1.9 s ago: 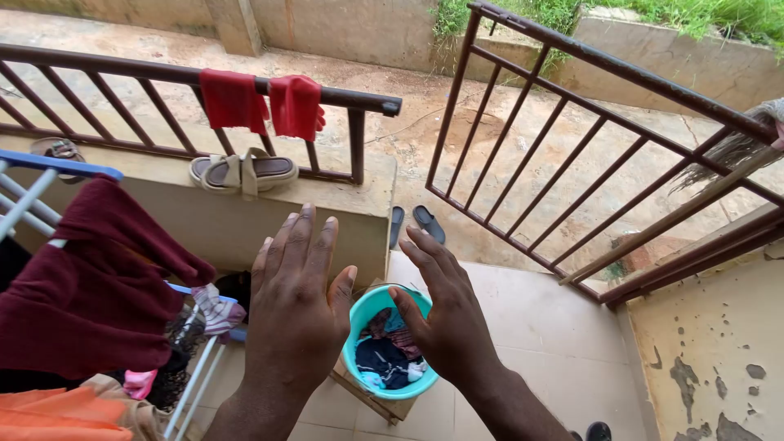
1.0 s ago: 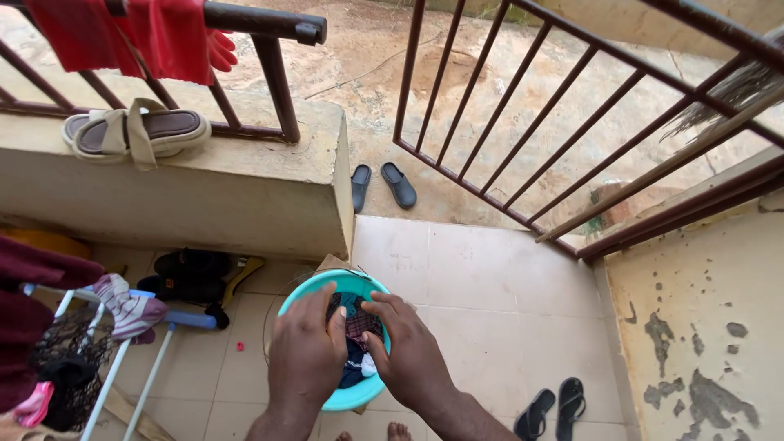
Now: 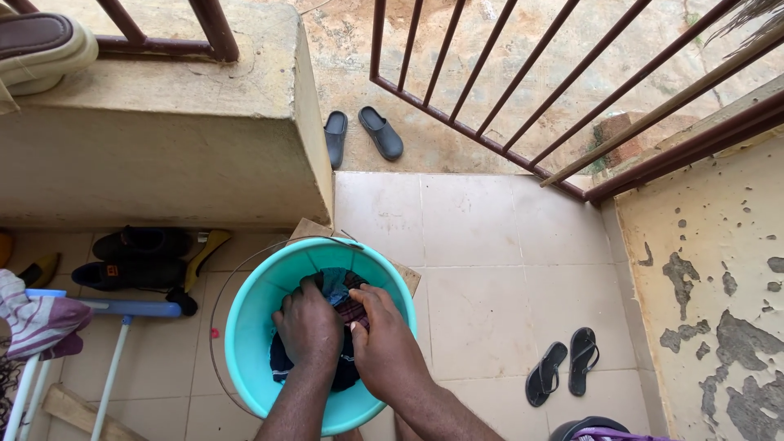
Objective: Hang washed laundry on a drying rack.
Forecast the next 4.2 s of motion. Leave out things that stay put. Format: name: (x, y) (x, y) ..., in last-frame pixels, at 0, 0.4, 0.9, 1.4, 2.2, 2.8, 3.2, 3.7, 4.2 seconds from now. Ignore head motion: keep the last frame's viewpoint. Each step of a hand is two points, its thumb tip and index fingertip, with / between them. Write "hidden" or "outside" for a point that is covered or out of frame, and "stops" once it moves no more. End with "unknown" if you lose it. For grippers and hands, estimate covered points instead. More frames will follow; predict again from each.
pink plaid shorts: (350, 310) (345, 301) (346, 322) (318, 297) (219, 334) hidden hidden hidden hidden
left hand: (320, 306)/(314, 289) (342, 305)/(328, 285) (344, 314)/(336, 302) (298, 370)/(293, 321) unknown
right hand: (355, 327)/(356, 293) (360, 324)/(361, 282) (330, 332)/(330, 311) (312, 302)/(309, 293) unknown

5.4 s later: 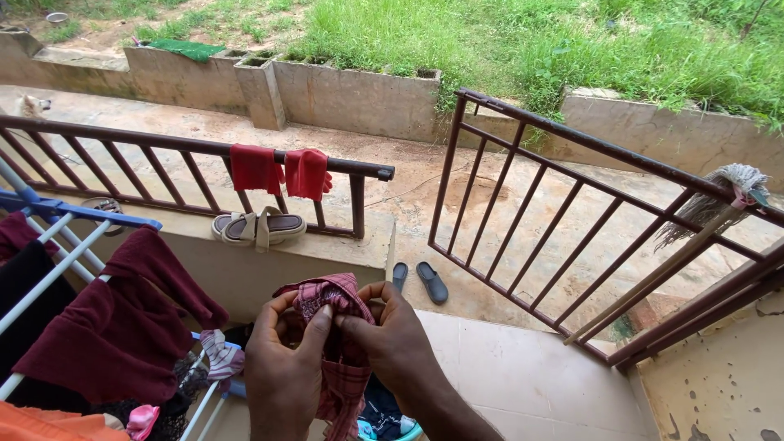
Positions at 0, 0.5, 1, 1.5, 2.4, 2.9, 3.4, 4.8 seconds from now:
pink plaid shorts: (339, 343) (316, 344) (221, 396) outside outside outside outside outside
left hand: (322, 312)/(305, 297) (257, 321)/(263, 302) (134, 384)/(167, 364) outside outside outside outside outside
right hand: (340, 311)/(351, 297) (346, 320)/(347, 302) (243, 365)/(255, 348) (103, 389)/(69, 402) outside outside outside outside

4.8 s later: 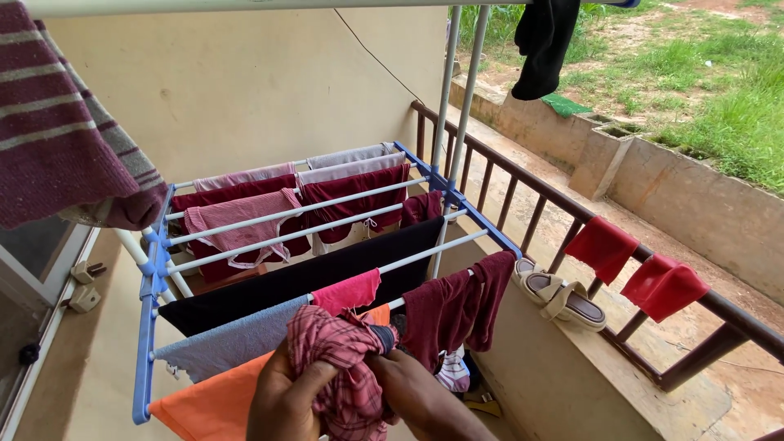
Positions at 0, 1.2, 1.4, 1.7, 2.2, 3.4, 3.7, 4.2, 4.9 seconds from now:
pink plaid shorts: (343, 365) (350, 355) (356, 351) (371, 348) (377, 336) (365, 360) (355, 363) (359, 358) (359, 346)
left hand: (327, 362)/(332, 327) (341, 369)/(324, 307) (338, 377)/(327, 309) (326, 370)/(326, 329) (353, 394)/(344, 322) (297, 328)/(316, 319) (291, 332)/(304, 308) (312, 350)/(341, 298) (366, 387)/(321, 309)
right hand: (369, 356)/(354, 367) (418, 313)/(383, 333) (437, 305)/(398, 317) (460, 282)/(417, 300) (447, 291)/(402, 278) (414, 313)/(427, 307) (397, 338)/(429, 328) (371, 373)/(380, 380) (378, 364)/(360, 353)

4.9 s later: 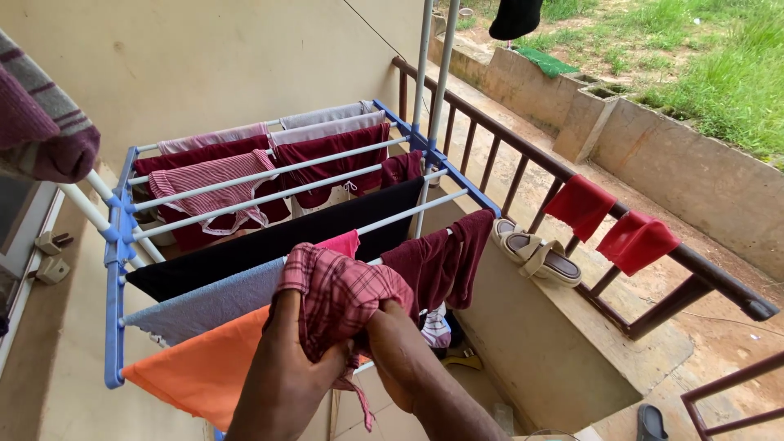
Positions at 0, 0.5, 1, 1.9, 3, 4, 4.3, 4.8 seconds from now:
pink plaid shorts: (341, 300) (342, 323) (325, 336) (313, 332) (320, 349) (291, 339) (297, 336) (267, 306)
left hand: (348, 339)/(298, 263) (280, 300)/(309, 288) (296, 320)/(318, 278) (276, 325)/(291, 270) (275, 310)/(295, 295) (240, 330)/(261, 266) (256, 325)/(275, 260) (177, 323)/(188, 228)
right hand: (360, 317)/(343, 308) (355, 290)/(348, 302) (324, 351)/(337, 302) (390, 300)/(393, 311) (385, 289)/(388, 270) (366, 301)/(376, 304) (349, 344)/(347, 328) (350, 300)/(344, 278)

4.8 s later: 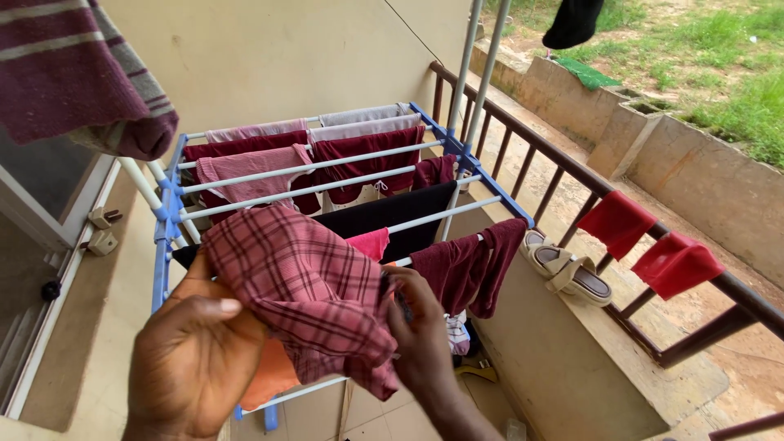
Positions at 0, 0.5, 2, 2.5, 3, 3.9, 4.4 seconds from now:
pink plaid shorts: (309, 294) (340, 344) (351, 353) (365, 352) (366, 361) (358, 361) (346, 356)
left hand: (235, 300)/(246, 212) (265, 305)/(289, 300) (321, 289)/(337, 291) (353, 285)/(359, 286) (341, 284)/(347, 284) (352, 309)/(346, 316) (300, 286)/(299, 300)
right hand: (384, 297)/(379, 274) (404, 270)/(402, 269) (371, 330)/(379, 331) (382, 316)/(408, 313) (387, 358)/(414, 343) (432, 288)/(419, 270) (463, 280)/(457, 255)

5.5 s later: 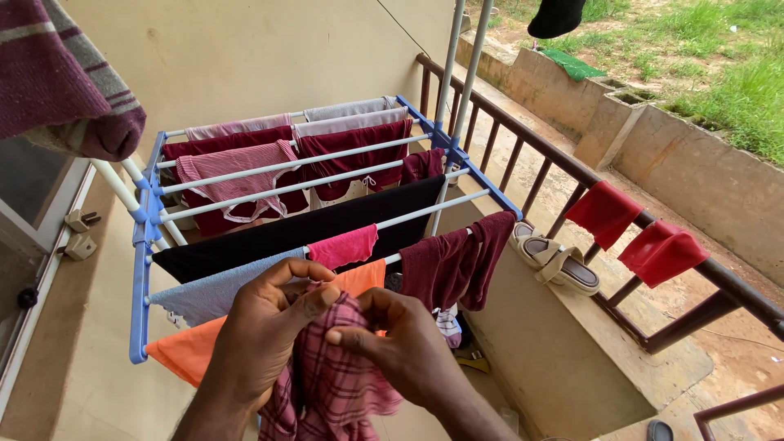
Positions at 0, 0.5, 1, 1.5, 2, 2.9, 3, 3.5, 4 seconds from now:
pink plaid shorts: (328, 367) (392, 333) (394, 330) (397, 326) (388, 336) (383, 335) (383, 341) (404, 332) (357, 335)
left hand: (333, 287)/(331, 284) (358, 336)/(366, 316) (333, 293)/(313, 302) (298, 269)/(313, 280) (271, 265)/(257, 244) (315, 252)/(325, 242) (327, 265)/(331, 275) (354, 298)/(357, 271) (293, 272)/(304, 263)
right hand: (328, 342)/(342, 313) (401, 278)/(406, 284) (431, 281)/(440, 271) (443, 276)/(450, 262) (441, 291)/(439, 270) (426, 278)/(405, 281) (442, 269)/(425, 266) (449, 256)/(439, 261) (416, 330)/(424, 291)

